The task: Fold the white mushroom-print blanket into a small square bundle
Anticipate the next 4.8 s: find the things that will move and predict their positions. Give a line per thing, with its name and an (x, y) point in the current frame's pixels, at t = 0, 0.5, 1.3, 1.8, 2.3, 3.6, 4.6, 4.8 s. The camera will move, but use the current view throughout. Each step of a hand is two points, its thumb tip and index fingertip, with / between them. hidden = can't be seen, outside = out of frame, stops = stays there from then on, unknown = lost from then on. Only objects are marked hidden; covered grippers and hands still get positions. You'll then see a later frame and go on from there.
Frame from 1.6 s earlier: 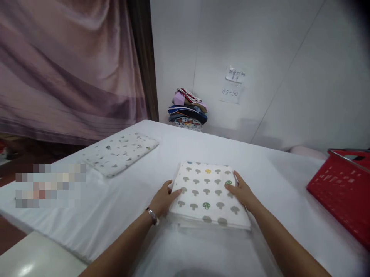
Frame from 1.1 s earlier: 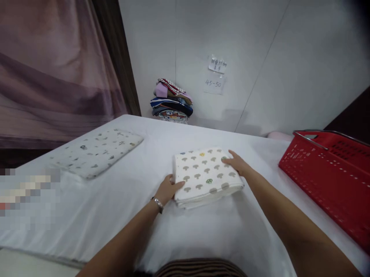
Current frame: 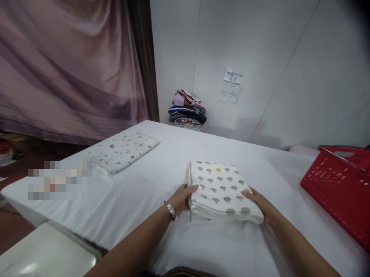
white mushroom-print blanket: (222, 192) (222, 192) (221, 195) (212, 186) (202, 176) (198, 184) stops
left hand: (199, 186)/(196, 185) (202, 187)/(204, 189) (198, 184)/(204, 192) (192, 173)/(194, 173) (188, 189)/(199, 185) (185, 203)/(191, 201) (177, 205)/(181, 203) (180, 203)/(183, 201)
right hand: (242, 191)/(239, 185) (243, 193)/(241, 185) (238, 178)/(248, 175) (232, 168)/(230, 161) unknown

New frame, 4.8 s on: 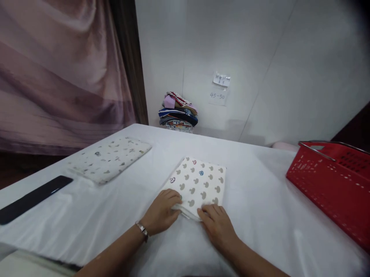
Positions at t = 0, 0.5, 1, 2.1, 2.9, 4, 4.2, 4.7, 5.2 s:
left hand: (181, 208)/(184, 206) (196, 210)/(201, 194) (195, 212)/(200, 195) (196, 211)/(201, 195) (197, 212)/(200, 196) (180, 181)/(174, 173) (180, 181)/(174, 171) (210, 229)/(213, 201) (198, 205)/(209, 188)
right hand: (205, 218)/(197, 211) (204, 201)/(199, 199) (197, 184)/(197, 174) (223, 163)/(225, 168) (201, 181)/(204, 171) (219, 191)/(229, 183) (221, 190)/(225, 186) (218, 191)/(214, 188) (223, 185)/(215, 184)

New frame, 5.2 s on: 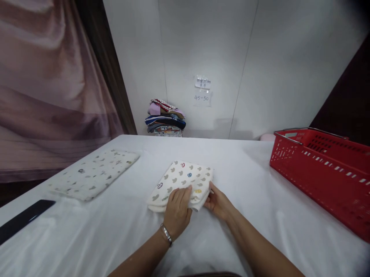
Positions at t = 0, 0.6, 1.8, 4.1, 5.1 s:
white mushroom-print blanket: (183, 184) (189, 170) (191, 204) (192, 200) (192, 199)
left hand: (186, 205)/(193, 187) (173, 175)/(169, 152) (171, 185)/(168, 177) (164, 180)/(163, 178) (164, 181)/(161, 177)
right hand: (209, 182)/(203, 183) (207, 180)/(208, 167) (187, 176)/(186, 166) (163, 197)/(170, 198) (165, 194)/(167, 196)

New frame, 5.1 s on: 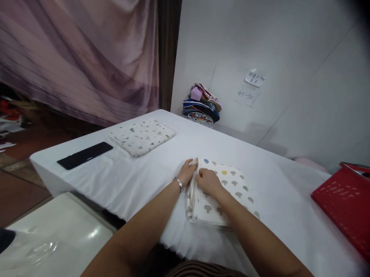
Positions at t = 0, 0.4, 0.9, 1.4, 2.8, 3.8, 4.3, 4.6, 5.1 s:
white mushroom-print blanket: (221, 192) (221, 192) (223, 192) (223, 192) (217, 191) (217, 193) (220, 192) (220, 173) (219, 176)
left hand: (198, 164)/(193, 159) (197, 164)/(193, 159) (202, 164)/(192, 157) (200, 164)/(193, 158) (201, 164)/(195, 158) (201, 164)/(195, 158) (201, 163)/(196, 158) (205, 151)/(197, 147) (202, 167)/(191, 154)
right hand: (199, 176)/(199, 179) (198, 175)/(198, 178) (193, 191)/(194, 186) (218, 205)/(209, 190) (227, 196)/(223, 180) (225, 179)/(226, 169) (241, 177)/(236, 178) (241, 165)/(242, 164) (247, 183)/(247, 181)

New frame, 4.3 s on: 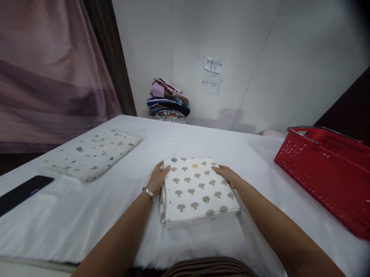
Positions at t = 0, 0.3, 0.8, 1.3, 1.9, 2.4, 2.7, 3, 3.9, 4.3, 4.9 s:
white mushroom-print blanket: (197, 189) (194, 169) (193, 172) (195, 172) (194, 172) stops
left hand: (171, 166)/(167, 161) (173, 152)/(166, 149) (173, 170)/(161, 159) (180, 197)/(182, 184) (173, 195)/(179, 185) (184, 192)/(186, 188) (182, 192)/(185, 189) (182, 194)/(185, 189) (168, 193)/(179, 187) (169, 197)/(179, 187) (189, 183)/(185, 172)
right hand: (212, 168)/(211, 169) (212, 155)/(214, 153) (220, 171)/(221, 169) (220, 178)/(222, 172) (219, 183)/(219, 172) (209, 191)/(203, 186) (210, 192)/(204, 188) (208, 194)/(204, 189) (207, 194)/(201, 190) (207, 195)/(200, 191) (205, 190)/(201, 183)

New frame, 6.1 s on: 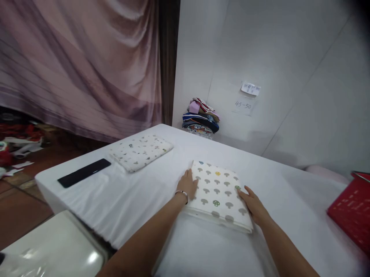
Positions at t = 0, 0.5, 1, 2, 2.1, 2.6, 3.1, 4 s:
white mushroom-print blanket: (218, 194) (220, 193) (224, 206) (233, 208) (235, 206) (243, 198) (219, 190) (138, 146)
left hand: (196, 180)/(190, 170) (197, 181)/(186, 170) (199, 187)/(188, 176) (207, 202)/(196, 179) (208, 202)/(196, 180) (210, 207)/(219, 196) (177, 200)/(183, 188) (122, 144)/(120, 146)
right hand: (237, 189)/(243, 186) (235, 187)/(233, 184) (240, 197)/(238, 194) (253, 202)/(257, 191) (255, 201)/(259, 188) (250, 183)/(255, 155) (231, 163)/(235, 150) (156, 131)/(161, 128)

